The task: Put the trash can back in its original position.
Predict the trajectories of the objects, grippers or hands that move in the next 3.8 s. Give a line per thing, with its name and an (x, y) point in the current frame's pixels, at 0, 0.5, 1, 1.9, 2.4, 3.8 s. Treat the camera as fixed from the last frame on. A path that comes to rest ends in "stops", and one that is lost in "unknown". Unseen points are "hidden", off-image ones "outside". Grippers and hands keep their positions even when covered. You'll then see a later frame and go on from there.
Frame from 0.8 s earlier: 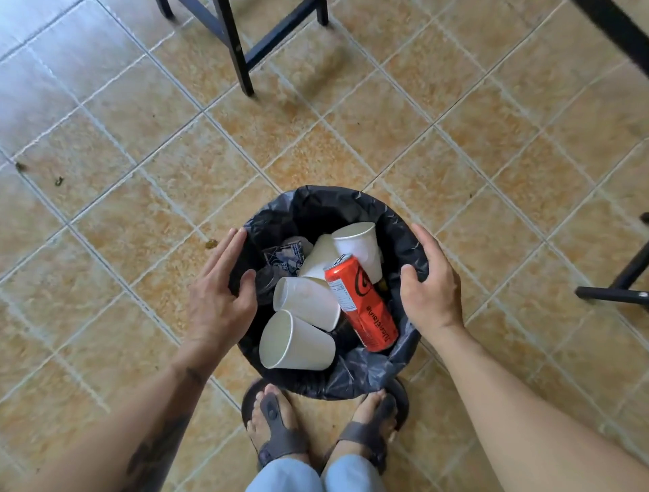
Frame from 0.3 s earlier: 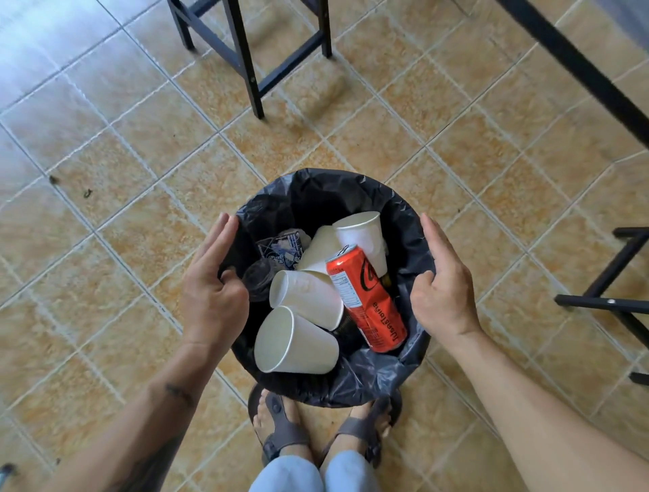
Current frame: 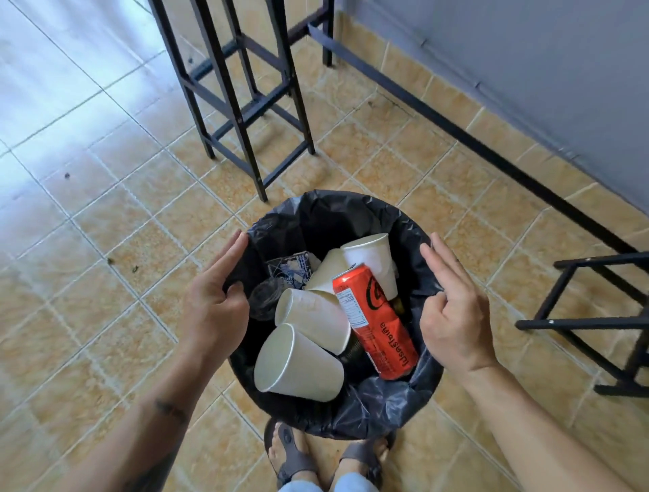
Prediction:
round trash can with black liner, filled with cups and a soda can: (335, 314) hidden hidden hidden hidden outside

